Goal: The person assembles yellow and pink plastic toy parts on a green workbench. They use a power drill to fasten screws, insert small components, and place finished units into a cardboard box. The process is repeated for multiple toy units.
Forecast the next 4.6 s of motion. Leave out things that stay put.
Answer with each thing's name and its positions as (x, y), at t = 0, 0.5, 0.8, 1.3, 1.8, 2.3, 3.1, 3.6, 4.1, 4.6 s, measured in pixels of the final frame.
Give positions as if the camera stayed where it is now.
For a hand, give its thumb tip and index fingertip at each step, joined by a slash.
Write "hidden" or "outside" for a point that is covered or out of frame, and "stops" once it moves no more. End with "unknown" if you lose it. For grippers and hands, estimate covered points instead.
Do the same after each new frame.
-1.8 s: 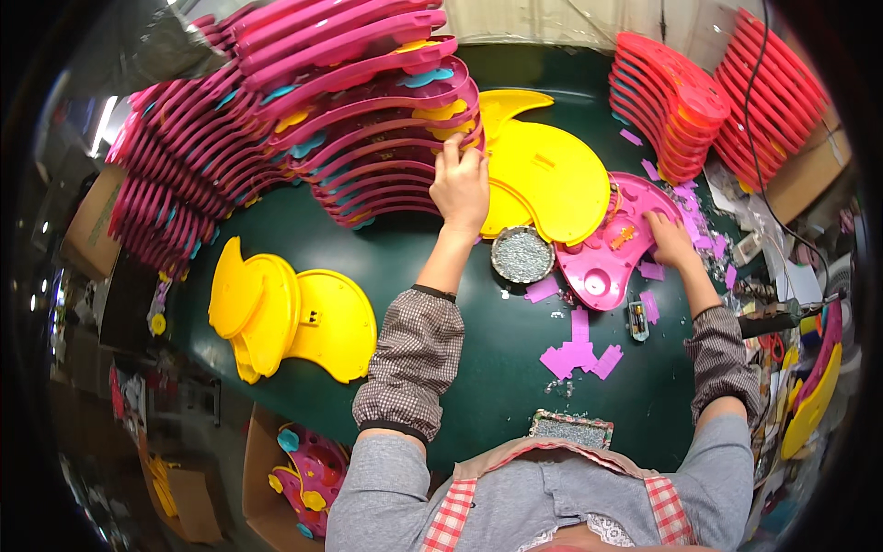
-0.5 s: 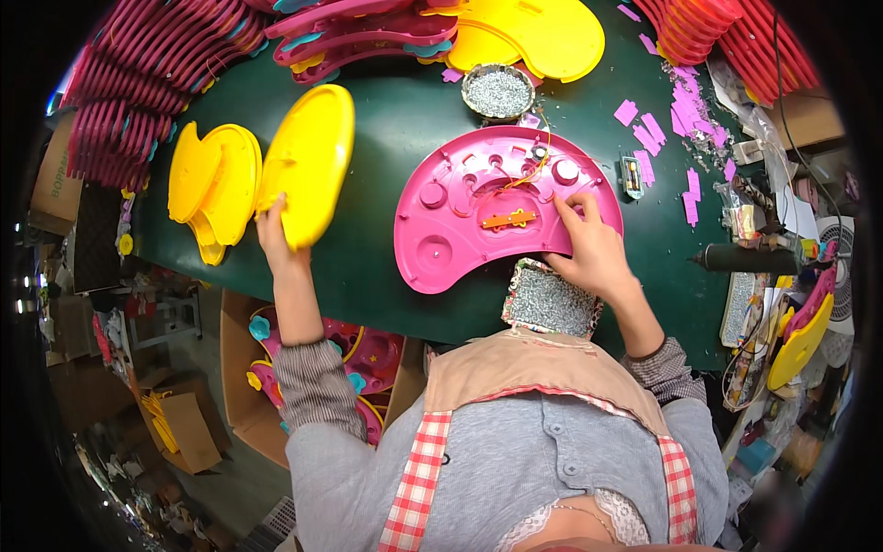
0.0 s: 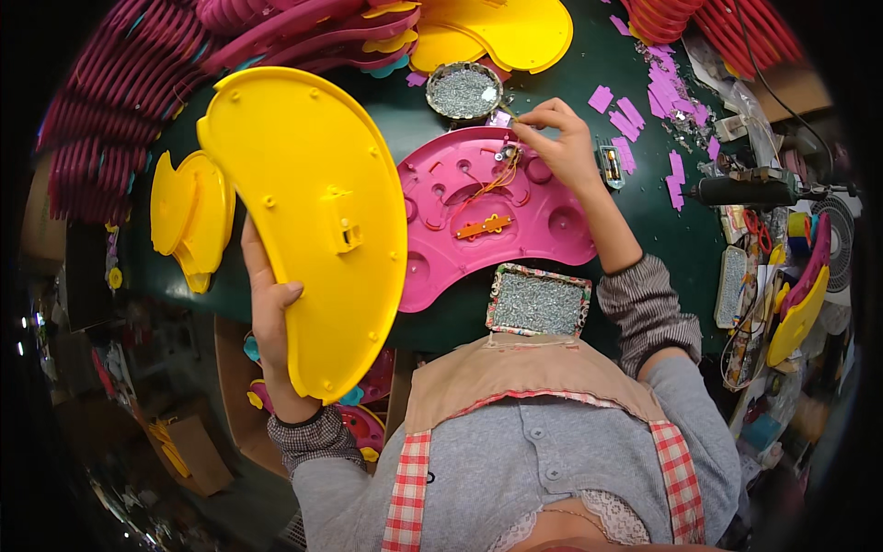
yellow crescent plastic cover: (320, 228) (379, 207) (385, 207) (381, 211) (378, 199) (387, 208) (382, 202) (396, 197) (386, 206) (397, 224)
left hand: (300, 281)/(269, 198) (348, 246)/(369, 207) (357, 265)/(382, 224) (352, 269)/(394, 227) (338, 219)/(387, 193) (368, 233)/(388, 201) (368, 230)/(383, 192) (373, 233)/(390, 185) (311, 196)/(355, 173) (346, 273)/(336, 255)
right hand: (521, 125)/(521, 126) (429, 228)/(419, 224) (436, 231)/(432, 222) (449, 253)/(445, 242) (510, 177)/(503, 152) (483, 253)/(465, 246) (446, 213)/(442, 210) (443, 227)/(442, 229) (450, 245)/(463, 167) (513, 110)/(508, 104)

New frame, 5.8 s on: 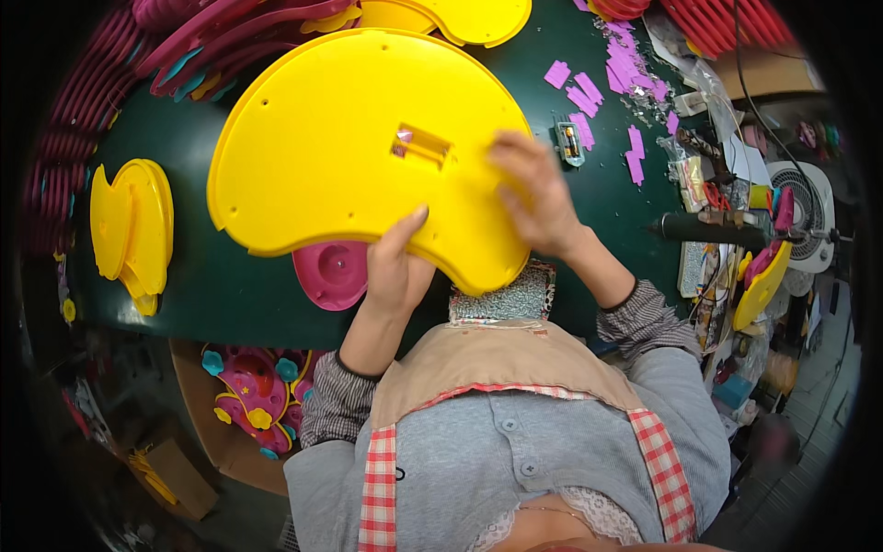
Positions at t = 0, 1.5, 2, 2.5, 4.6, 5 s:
yellow crescent plastic cover: (379, 152) (416, 109) (420, 169) (407, 203) (458, 184) (462, 178)
purple battery door: hidden hidden hidden hidden (532, 149) (514, 139)
small battery tester pack: (568, 142) (541, 87) (585, 142) stops
left hand: (419, 205)/(424, 168) (401, 275)/(425, 269) (310, 193)/(261, 175) (322, 256)/(283, 249) (425, 107)/(382, 131) (444, 209)/(401, 150)
right hand: (512, 180)/(506, 149) (539, 100)/(542, 86) (531, 170)/(551, 148) (498, 170)/(518, 146) (557, 133)/(552, 131) (530, 134)/(525, 124)

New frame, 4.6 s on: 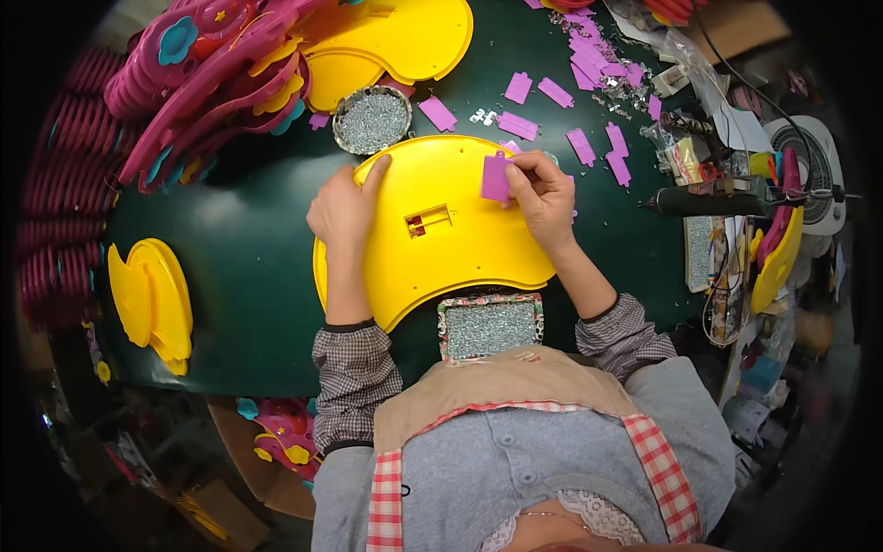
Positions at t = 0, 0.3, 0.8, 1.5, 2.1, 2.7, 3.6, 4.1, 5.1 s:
purple battery door: (497, 178) (476, 173) (433, 221) (436, 221) (438, 220) (442, 219) (437, 223) stops
black electric screwdriver: (711, 203) (711, 203) (711, 203) (711, 203) (711, 203) (711, 203) (711, 203) (698, 215) (367, 395)
left hand: (385, 158)/(354, 187) (422, 255)/(370, 207) (451, 285)/(422, 222) (445, 279)/(421, 224) (446, 279)/(426, 220) (456, 270)/(436, 214) (432, 253)/(423, 218) (490, 336)/(489, 328) (474, 325)/(473, 316)
right hand: (515, 157)/(512, 155) (490, 165)/(485, 153) (457, 231)/(456, 198) (530, 160)/(528, 174) (456, 193)/(480, 124) (457, 209)/(470, 135) (531, 181)/(537, 177) (647, 212)/(664, 182) (551, 353)/(577, 294)

